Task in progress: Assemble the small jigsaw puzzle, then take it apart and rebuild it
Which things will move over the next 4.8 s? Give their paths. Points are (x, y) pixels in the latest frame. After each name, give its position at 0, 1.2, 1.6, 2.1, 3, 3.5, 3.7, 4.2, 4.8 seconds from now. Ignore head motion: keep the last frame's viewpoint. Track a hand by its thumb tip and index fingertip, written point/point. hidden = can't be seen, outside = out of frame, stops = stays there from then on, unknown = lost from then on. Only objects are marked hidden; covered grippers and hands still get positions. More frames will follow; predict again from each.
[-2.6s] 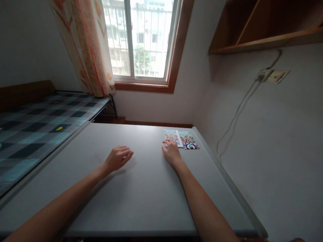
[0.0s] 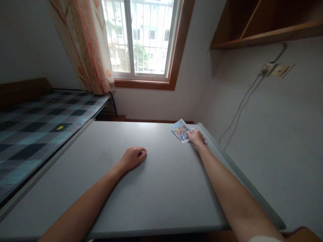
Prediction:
puzzle reference picture card: (181, 131) (150, 138) (140, 141) (136, 140) (133, 138) stops
small colorful jigsaw puzzle: (196, 136) (164, 138) (162, 138) (162, 139) (165, 144) (155, 147) (155, 147) (155, 151) (155, 150)
left hand: (146, 152)/(147, 154) (146, 153)/(148, 153) (148, 156)/(152, 146) (143, 151)/(144, 148) (148, 156)/(150, 152) (151, 161)/(153, 150) (150, 161)/(153, 152) (151, 164)/(153, 157) (152, 163)/(150, 162)
right hand: (187, 133)/(190, 133) (158, 139)/(160, 138) (152, 138)/(153, 140) (159, 145)/(163, 138) (164, 147)/(175, 142) (161, 146)/(163, 146) (158, 148)/(159, 142) (157, 152)/(156, 145) (158, 165)/(155, 157)

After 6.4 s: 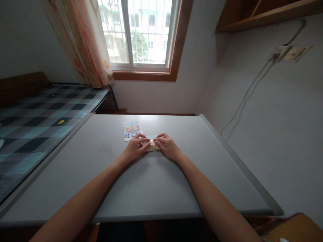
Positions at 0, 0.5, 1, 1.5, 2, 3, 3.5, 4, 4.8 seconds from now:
small colorful jigsaw puzzle: (153, 144) (152, 144) (156, 137) (147, 136) (150, 136) (156, 140) (161, 138) (164, 136) (163, 136)
left hand: (151, 145)/(151, 142) (151, 150)/(151, 140) (149, 143)/(146, 129) (151, 139)/(146, 131) (148, 138)/(143, 130) (146, 137)/(145, 137) (148, 146)/(152, 146) (147, 144)/(151, 143) (150, 148)/(157, 148)
right hand: (155, 144)/(153, 142) (156, 152)/(152, 141) (160, 138)/(161, 134) (151, 141)/(152, 139) (158, 137)/(159, 136) (166, 136)/(166, 133) (172, 136)/(170, 134) (174, 137)/(172, 133) (160, 135)/(160, 138)

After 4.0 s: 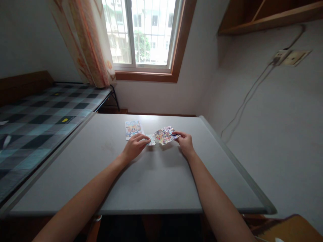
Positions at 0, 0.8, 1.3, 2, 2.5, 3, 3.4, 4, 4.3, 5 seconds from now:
bunch of light blue puzzle pieces: (151, 140) (155, 141) (150, 145) (148, 149) (149, 149) (150, 148) (149, 148) (153, 146) (151, 145) (151, 142)
left hand: (147, 143)/(152, 143) (151, 147)/(157, 147) (149, 141)/(149, 132) (151, 141)/(150, 140) (152, 141)/(149, 141) (154, 142)/(151, 141) (151, 141)/(149, 139) (154, 143)/(154, 138) (154, 143)/(153, 141) (152, 141)/(149, 140)
right hand: (174, 137)/(172, 133) (160, 135)/(160, 138) (157, 137)/(158, 140) (152, 140)/(153, 141) (153, 140)/(154, 142) (156, 137)/(157, 141) (153, 140)/(153, 142) (155, 138)/(156, 141) (156, 138)/(155, 139) (154, 141)/(154, 142)

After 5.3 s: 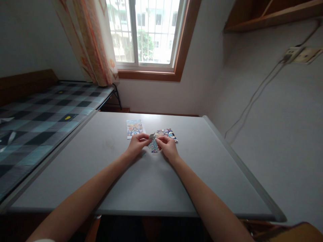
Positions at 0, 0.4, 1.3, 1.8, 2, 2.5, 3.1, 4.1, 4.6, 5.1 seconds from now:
left hand: (154, 141)/(151, 139) (151, 139)/(147, 138) (153, 140)/(152, 137) (155, 141)/(153, 141) (155, 141)/(153, 140) (153, 140)/(151, 140) (153, 141)/(151, 138) (153, 140)/(152, 139) (152, 142)/(153, 138) (149, 146)/(151, 138)

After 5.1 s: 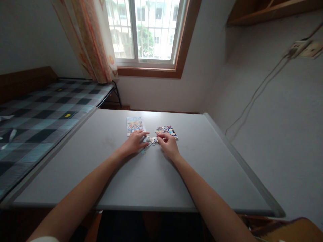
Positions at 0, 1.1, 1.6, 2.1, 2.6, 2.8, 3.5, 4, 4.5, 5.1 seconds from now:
left hand: (149, 143)/(151, 135) (153, 139)/(152, 129) (151, 135)/(148, 129) (154, 139)/(152, 135) (153, 138)/(151, 135) (153, 137)/(151, 134) (147, 134)/(147, 130) (149, 146)/(145, 141) (153, 142)/(151, 141) (151, 137)/(149, 137)
right hand: (159, 137)/(156, 137) (154, 140)/(156, 140) (155, 139)/(155, 139) (154, 138)/(155, 138) (156, 136)/(156, 135) (153, 139)/(154, 140) (159, 139)/(155, 135) (157, 141)/(155, 137) (153, 141)/(152, 141) (158, 136)/(160, 135)

